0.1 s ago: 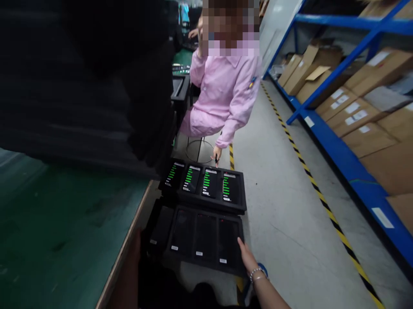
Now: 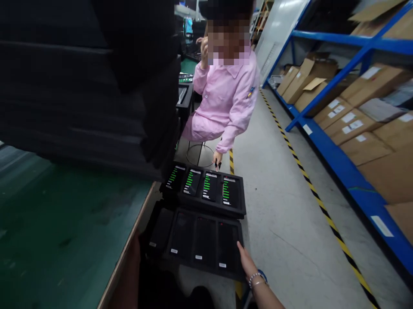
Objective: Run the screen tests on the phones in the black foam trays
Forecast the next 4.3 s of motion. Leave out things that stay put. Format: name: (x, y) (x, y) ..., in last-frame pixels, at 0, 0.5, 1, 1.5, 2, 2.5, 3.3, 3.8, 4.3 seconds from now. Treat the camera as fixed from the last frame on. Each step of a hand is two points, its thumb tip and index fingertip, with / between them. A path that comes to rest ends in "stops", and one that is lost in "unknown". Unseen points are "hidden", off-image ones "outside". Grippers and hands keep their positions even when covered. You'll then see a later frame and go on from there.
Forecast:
right hand: (233, 236)/(232, 240) (234, 245)/(236, 247) (235, 247)/(239, 249) (229, 245)/(236, 237) (214, 187)/(220, 181) (197, 210)/(199, 200) (182, 206)/(185, 194) (176, 191)/(178, 182) (176, 228)/(175, 215)

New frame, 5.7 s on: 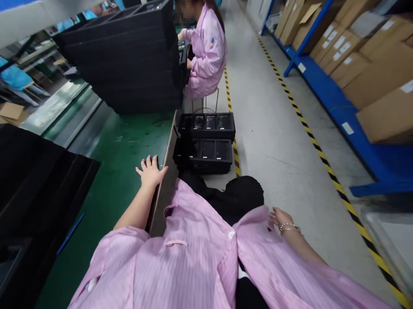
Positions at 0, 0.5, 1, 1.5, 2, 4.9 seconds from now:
left hand: (167, 166)/(156, 156) (166, 167)/(156, 158) (163, 166)/(154, 157) (159, 166)/(152, 157) (159, 166)/(153, 157) outside

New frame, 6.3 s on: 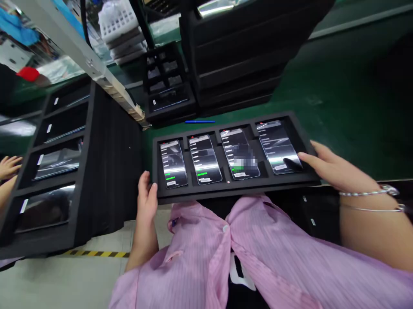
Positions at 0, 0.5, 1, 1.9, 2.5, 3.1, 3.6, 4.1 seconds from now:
blue stylus pen: (200, 122) (200, 122) (200, 122) (200, 122) (200, 122) (200, 122) (197, 125) (221, 175)
left hand: (156, 182)/(149, 172) (154, 191)/(153, 184) (158, 193)/(148, 175) (206, 176)/(193, 157) (188, 175)/(174, 157) (173, 180)/(164, 167) (164, 179)/(153, 165) (202, 190)/(192, 165)
right hand: (297, 151)/(297, 141) (311, 159)/(294, 145) (304, 156)/(306, 143) (234, 171)/(233, 153) (248, 169)/(247, 151) (236, 135)/(237, 116) (198, 121)/(202, 117) (248, 169)/(243, 163)

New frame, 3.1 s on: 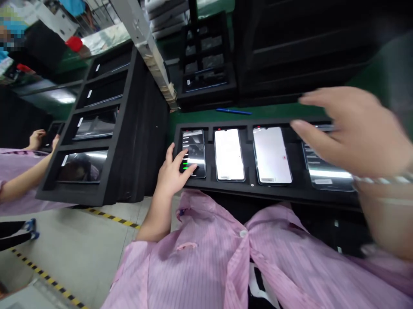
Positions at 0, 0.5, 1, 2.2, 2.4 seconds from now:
blue stylus pen: (234, 112) (229, 112) (269, 166) outside outside
blue pen cap: hidden hidden (229, 174) (190, 158) (189, 159)
left hand: (194, 165)/(186, 150) (186, 162)/(177, 146) (234, 180)/(229, 150) (197, 158)/(195, 160) (196, 158)/(193, 159)
right hand: (292, 124)/(294, 101) (232, 107)/(237, 103) (313, 165)/(299, 158) (364, 170)/(395, 179) (381, 171)/outside

